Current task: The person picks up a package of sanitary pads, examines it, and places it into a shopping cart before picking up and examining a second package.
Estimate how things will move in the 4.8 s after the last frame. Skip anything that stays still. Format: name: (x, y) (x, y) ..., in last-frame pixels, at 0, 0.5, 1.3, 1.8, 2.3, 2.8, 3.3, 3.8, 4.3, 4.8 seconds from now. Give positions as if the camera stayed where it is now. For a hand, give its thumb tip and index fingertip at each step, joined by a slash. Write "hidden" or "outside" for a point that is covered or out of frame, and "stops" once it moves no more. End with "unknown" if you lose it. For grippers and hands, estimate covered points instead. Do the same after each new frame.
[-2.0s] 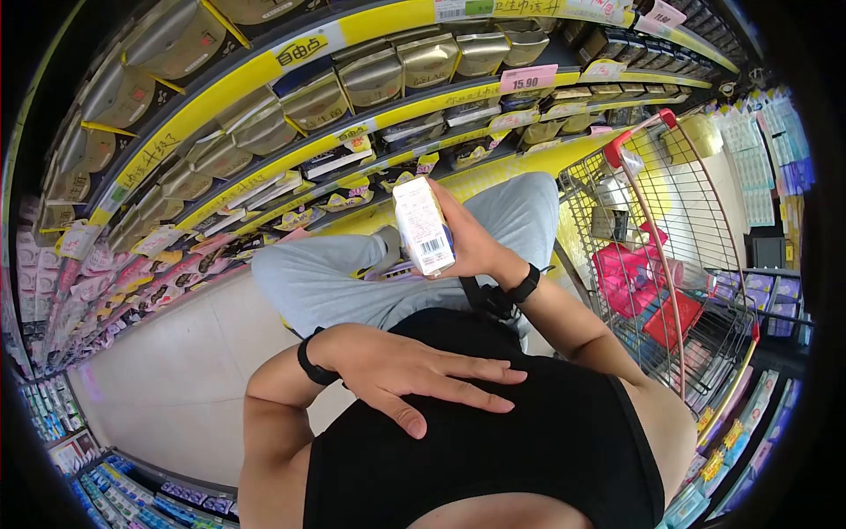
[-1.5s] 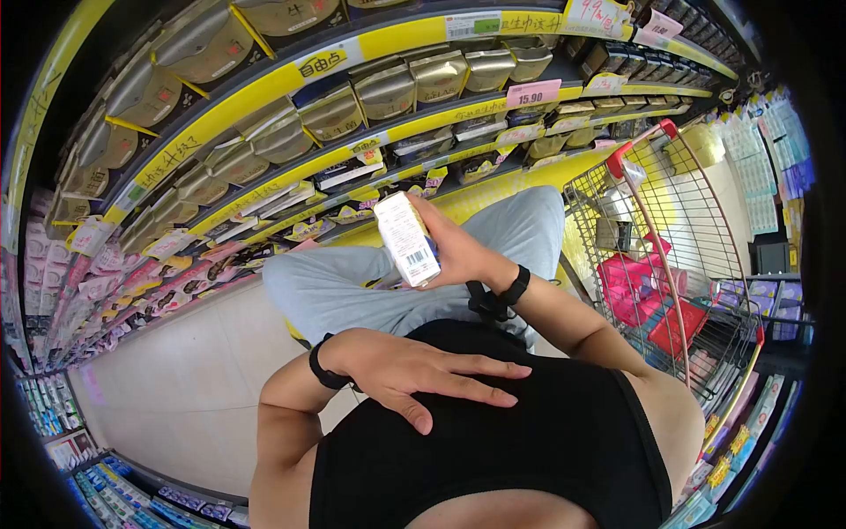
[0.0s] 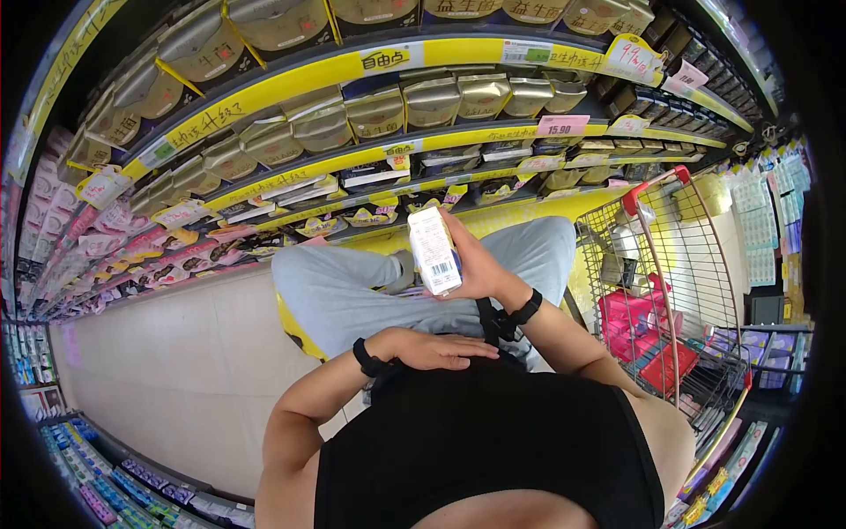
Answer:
gold sanitary pad pack with white sides: (435, 250) (441, 248) (442, 268) (429, 273) (432, 268) (423, 251) (437, 238) (432, 257) (423, 242) (438, 251)
left hand: (468, 369)/(495, 357) (455, 349)/(468, 346) (452, 311)/(427, 230) (454, 315)/(422, 237) (465, 311)/(428, 232) (455, 290)/(421, 222) (442, 295)/(412, 225) (419, 267)/(423, 248) (420, 269)/(409, 243) (429, 264)/(430, 240)
right hand: (429, 296)/(438, 206) (439, 289)/(455, 203) (441, 316)/(446, 232) (473, 278)/(450, 229) (461, 265)/(436, 256) (449, 244)/(425, 245) (451, 246)/(454, 218) (465, 265)/(450, 242) (455, 255)/(442, 241) (475, 265)/(460, 245)

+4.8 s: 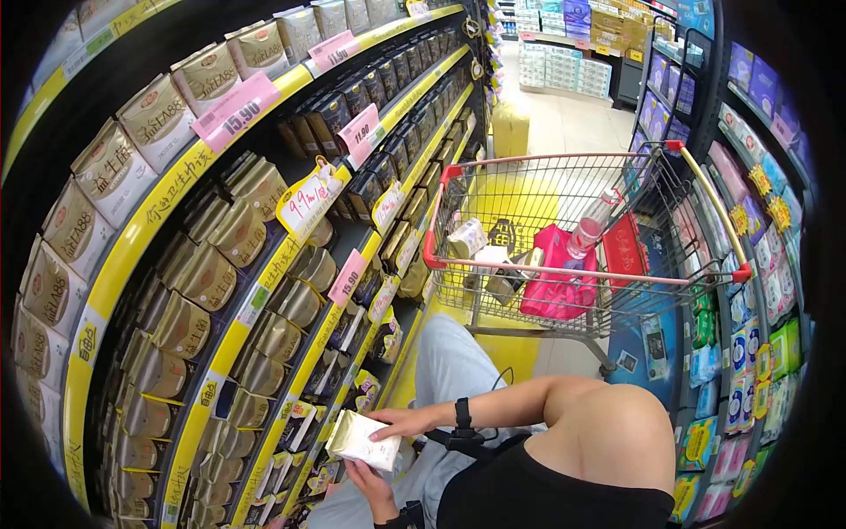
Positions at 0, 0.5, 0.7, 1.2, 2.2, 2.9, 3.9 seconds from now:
gold sanitary pad pack with white sides: (365, 442) (369, 453) (377, 454) (433, 266) (501, 242) (501, 242) hidden
gold sanitary pad pack with yellow sides: hidden hidden hidden hidden hidden (354, 227) (361, 453)
left hand: (354, 461)/(347, 444) (357, 466)/(342, 457) (362, 462)/(352, 455) (374, 455)/(363, 449) (381, 465)/(376, 463) (393, 463)/(391, 461) (386, 467)/(343, 460)
right hand: (370, 439)/(360, 433) (368, 431)/(354, 436) (378, 437)/(365, 439) (455, 270)/(413, 268) (336, 239)/(322, 227) (360, 242)/(355, 217) (363, 445)/(353, 431)

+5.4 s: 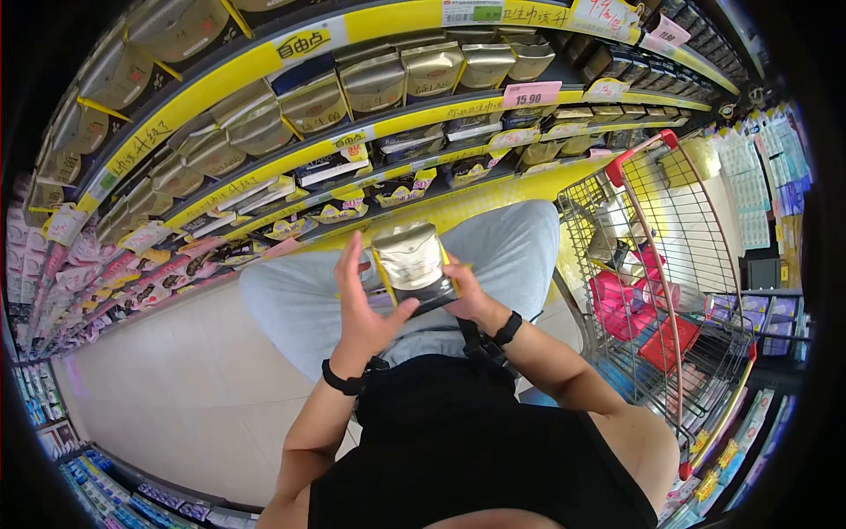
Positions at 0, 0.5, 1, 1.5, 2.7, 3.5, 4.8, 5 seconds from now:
gold sanitary pad pack with yellow sides: (412, 267) (408, 275) (450, 282) (430, 294) (420, 266) (412, 273) (435, 289) (432, 289)
left hand: (426, 307)/(362, 240) (417, 301)/(379, 248) (445, 335)/(420, 264) (447, 333)/(401, 256) (426, 299)/(385, 248) (419, 289)/(400, 263) (448, 322)/(405, 254) (445, 323)/(402, 256)
right hand: (437, 271)/(413, 244) (433, 248)/(414, 244) (461, 230)/(422, 253) (441, 240)/(407, 263) (441, 238)/(426, 235) (427, 252)/(423, 255) (443, 244)/(405, 269) (441, 245)/(402, 268)

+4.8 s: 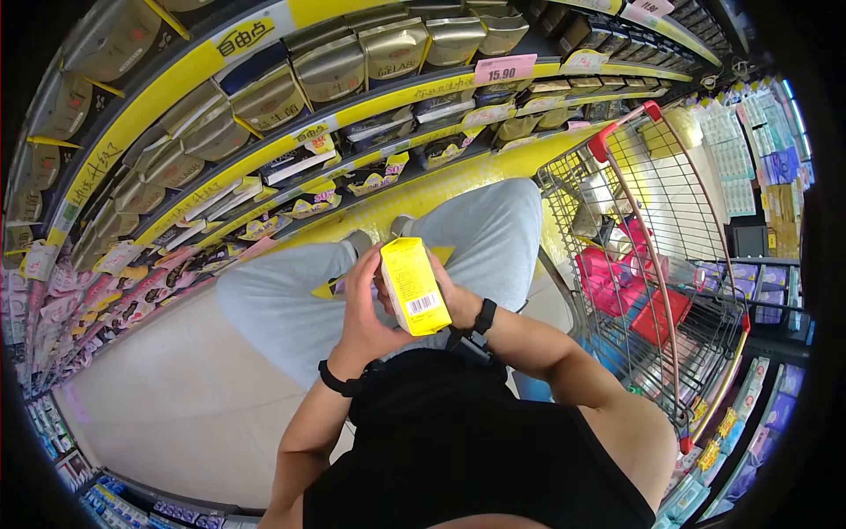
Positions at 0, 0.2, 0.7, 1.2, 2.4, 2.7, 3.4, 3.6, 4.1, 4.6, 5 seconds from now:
gold sanitary pad pack with yellow sides: (414, 286) (410, 286) (400, 292) (382, 306) hidden hidden hidden hidden hidden hidden hidden
gold sanitary pad pack with yellow sides: hidden hidden hidden hidden hidden hidden hidden hidden (503, 186) (378, 227) (356, 224)
left hand: (430, 320)/(377, 254) (426, 321)/(374, 256) (420, 325)/(359, 267) (415, 351)/(348, 265) (365, 299)/(363, 291) (379, 307)/(376, 299) (371, 300)/(367, 293) (374, 296)/(371, 290) (393, 299)/(387, 277) (385, 255)/(346, 194) (376, 260)/(333, 203)
right hand: (418, 235)/(380, 266) (417, 236)/(378, 265) (403, 243)/(372, 265) (405, 292)/(372, 292) (543, 30)/(547, 14) (512, 6)/outside outside (532, 16)/outside (518, 204)/(523, 189) (393, 211)/(373, 212) (378, 223)/(359, 230)

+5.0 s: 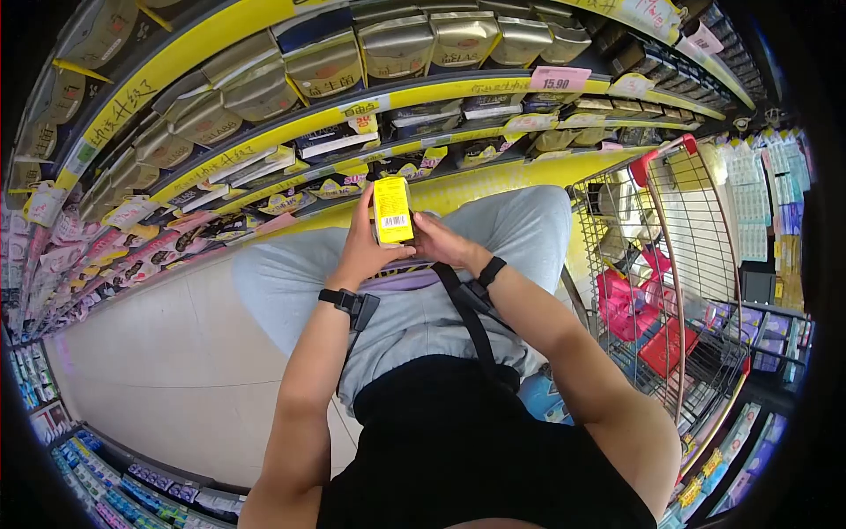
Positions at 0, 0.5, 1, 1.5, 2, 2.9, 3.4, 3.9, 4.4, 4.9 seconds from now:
gold sanitary pad pack with yellow sides: (393, 210) (404, 240) (379, 255) (417, 301) (449, 288) (419, 154) (412, 151) (416, 157) (414, 148) (435, 142)
left hand: (409, 251)/(372, 185) (431, 261)/(366, 217) (416, 295)/(340, 232) (420, 327)/(369, 255) (444, 341)/(392, 242) (392, 155)/(381, 129) (400, 157)/(375, 126) (363, 165)/(358, 147) (390, 160)/(356, 130) (423, 187)/(389, 138)
right hand: (415, 212)/(393, 218) (428, 239)/(393, 245) (571, 209)/(564, 192) (447, 301)/(426, 252) (465, 268)/(422, 233) (445, 146)/(412, 123) (429, 146)/(418, 131) (434, 170)/(417, 147) (429, 169)/(428, 144) (446, 180)/(431, 145)

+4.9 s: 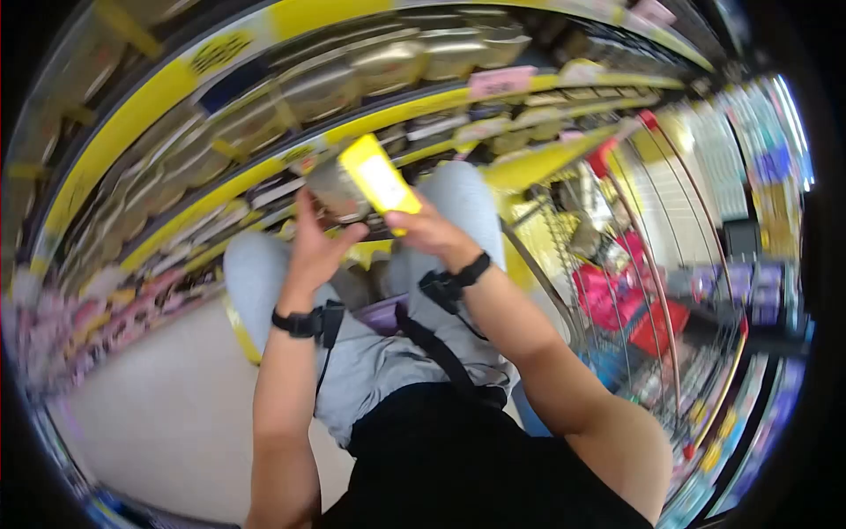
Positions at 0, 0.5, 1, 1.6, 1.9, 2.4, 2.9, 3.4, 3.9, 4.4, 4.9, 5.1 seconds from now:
gold sanitary pad pack with yellow sides: (364, 181) (349, 197) (405, 192) (684, 193) (685, 234) hidden hidden hidden hidden hidden hidden hidden
gold and purple sanitary pad pack with white sides: hidden hidden hidden hidden hidden outside outside (402, 225) (336, 212) (326, 183) (278, 208) (289, 217)
left hand: (363, 226)/(323, 180) (328, 206)/(326, 189) (346, 217)/(347, 213) (387, 236)/(384, 231) (396, 254)/(392, 241) (385, 259)/(379, 242) (382, 300)/(381, 264) (300, 250)/(361, 217) (353, 234)/(319, 188) (317, 197)/(297, 173) (248, 222)/(274, 194) (255, 222)/(289, 195)
right hand: (383, 215)/(367, 180) (397, 175)/(373, 162) (440, 165)/(403, 164) (661, 193)/(648, 156) (583, 117)/(540, 106) outside outside (439, 235)/(435, 161) (355, 215)/(349, 173) (356, 191)/(370, 143) (313, 223)/(293, 205) (349, 204)/(332, 188)

